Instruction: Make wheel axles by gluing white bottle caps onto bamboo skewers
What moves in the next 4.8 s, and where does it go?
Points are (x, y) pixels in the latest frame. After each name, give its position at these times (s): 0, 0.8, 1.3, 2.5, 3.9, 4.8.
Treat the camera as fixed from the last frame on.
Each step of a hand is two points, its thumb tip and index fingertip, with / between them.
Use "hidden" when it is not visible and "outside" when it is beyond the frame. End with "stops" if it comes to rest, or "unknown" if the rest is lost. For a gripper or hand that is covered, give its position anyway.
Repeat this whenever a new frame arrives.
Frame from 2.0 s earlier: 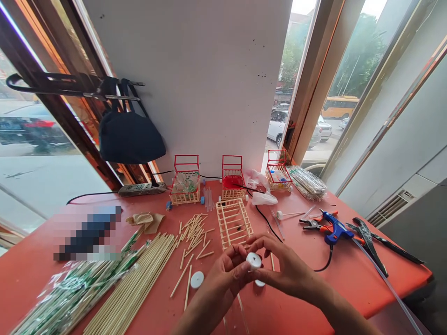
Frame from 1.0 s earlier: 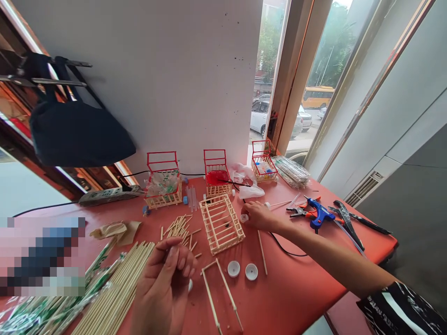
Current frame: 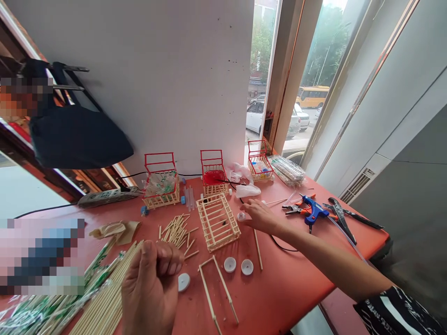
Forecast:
white bottle cap with hole: (241, 216) (260, 228) (265, 253) (248, 218) (228, 248) (230, 244)
left hand: (162, 235)/(161, 267) (171, 233)/(170, 259) (172, 235)/(182, 255) (204, 239)/(199, 233) (227, 258)/(228, 230) (224, 245)/(232, 232)
right hand: (243, 221)/(241, 211) (264, 232)/(261, 229) (269, 262)/(265, 252) (248, 224)/(246, 216) (229, 266)/(224, 248) (230, 258)/(227, 242)

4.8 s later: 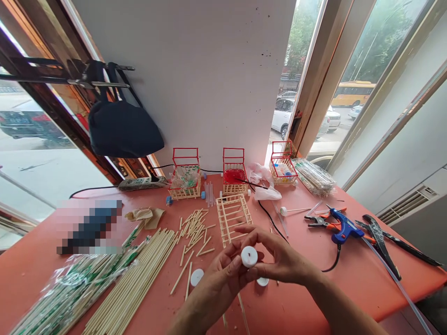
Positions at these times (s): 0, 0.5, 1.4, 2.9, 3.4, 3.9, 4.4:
white bottle cap with hole: (249, 256) (262, 222) (263, 229) stops
white bottle cap: (263, 280) (263, 280) (263, 280) (269, 288) (261, 276) (261, 278) (261, 272)
left hand: (243, 255)/(251, 241) (220, 241)/(221, 237) (231, 253)/(232, 247) (271, 287)/(270, 282) (258, 273)/(266, 262) (261, 279)/(265, 266) (264, 278)/(269, 274)
right hand: (248, 270)/(246, 252) (262, 226)/(261, 221) (267, 237)/(265, 232) (268, 290)/(255, 286) (262, 281)/(249, 266) (263, 281)/(255, 260) (264, 271)/(263, 275)

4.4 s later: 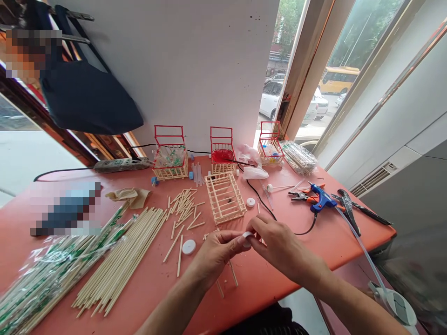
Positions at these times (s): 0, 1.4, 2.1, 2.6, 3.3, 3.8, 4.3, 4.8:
white bottle cap: (247, 235) (247, 234) (243, 232) (233, 225) (236, 236) (239, 242) (250, 231) (244, 234)
left hand: (250, 237)/(255, 236) (250, 235)/(253, 238) (246, 231)/(245, 235) (231, 224)/(234, 213) (242, 231)/(239, 223) (240, 238)/(241, 227) (239, 233)/(240, 218) (241, 239)/(248, 228)
right hand: (250, 235)/(250, 237) (251, 233)/(252, 238) (250, 230)/(250, 236) (240, 239)/(233, 214) (234, 241)/(232, 231) (237, 247)/(235, 237) (253, 229)/(243, 241) (250, 225)/(239, 244)

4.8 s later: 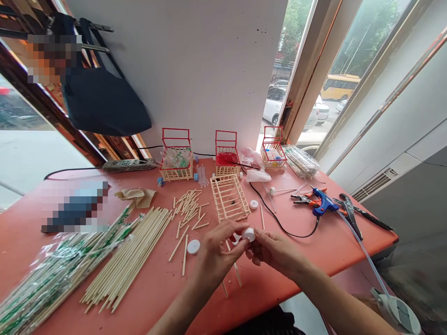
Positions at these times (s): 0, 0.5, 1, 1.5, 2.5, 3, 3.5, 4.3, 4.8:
white bottle cap: hidden hidden hidden (240, 239) (245, 234) (250, 246) (251, 248) (253, 252) (256, 256)
left hand: (246, 239)/(253, 229) (248, 237)/(250, 230) (240, 231)/(246, 220) (233, 242)/(241, 243) (244, 230)/(251, 235) (250, 239)/(252, 255) (250, 244)/(256, 257) (253, 250)/(260, 261) (256, 250)/(258, 268)
right hand: (255, 226)/(243, 244) (246, 234)/(249, 240) (245, 233)/(247, 237) (262, 233)/(254, 238) (246, 235)/(241, 233) (249, 250)/(249, 247) (252, 254)/(251, 247) (250, 259)/(255, 251) (258, 264)/(259, 258)

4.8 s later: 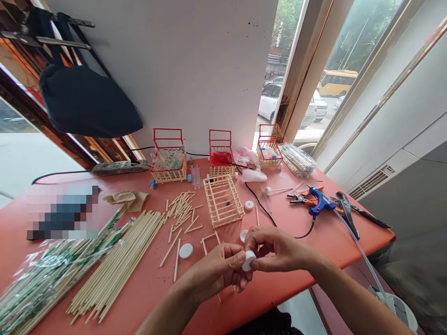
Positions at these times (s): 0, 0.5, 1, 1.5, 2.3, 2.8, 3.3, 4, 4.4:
white bottle cap: (249, 261) (248, 262) (247, 246) (244, 245) (244, 237) (244, 244) stops
left hand: (247, 255)/(250, 273) (248, 258)/(252, 270) (250, 249)/(256, 238) (248, 248)/(254, 236) (250, 242)/(246, 243) (245, 247)/(243, 248) (251, 250)/(247, 249) (249, 253)/(247, 251) (253, 253)/(244, 247)
right hand: (251, 268)/(251, 263) (250, 269)/(252, 262) (255, 246)/(251, 252) (248, 241)/(246, 249) (248, 235)/(249, 240) (249, 241)/(253, 251) (247, 243)/(253, 252) stops

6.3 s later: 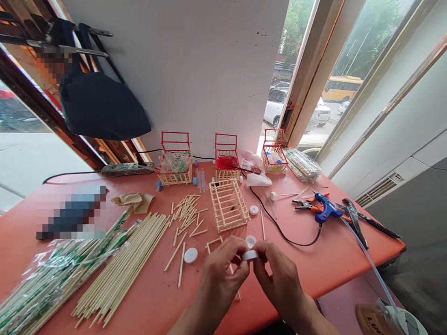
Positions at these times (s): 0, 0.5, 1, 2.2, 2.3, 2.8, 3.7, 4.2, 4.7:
white bottle cap: (249, 255) (257, 254) (267, 267) (256, 252) (259, 252) (265, 241) (250, 263) (242, 263) (242, 263)
white bottle cap: (191, 255) (191, 255) (191, 255) (191, 255) (191, 255) (191, 255) (191, 255) (191, 256) (223, 260)
left hand: (245, 256)/(251, 260) (251, 255)/(258, 256) (250, 275)/(266, 270) (257, 251)/(252, 245) (255, 248)/(252, 243) (234, 238)/(239, 238) (188, 229)/(191, 224) (190, 257)/(195, 257) (217, 256)/(231, 252)
right hand: (259, 253)/(252, 259) (264, 250)/(258, 251) (271, 266)/(264, 265) (256, 259)/(253, 244) (260, 257)/(255, 248) (269, 239)/(259, 244) (255, 265)/(250, 257) (255, 259)/(246, 248) (238, 275)/(234, 248)

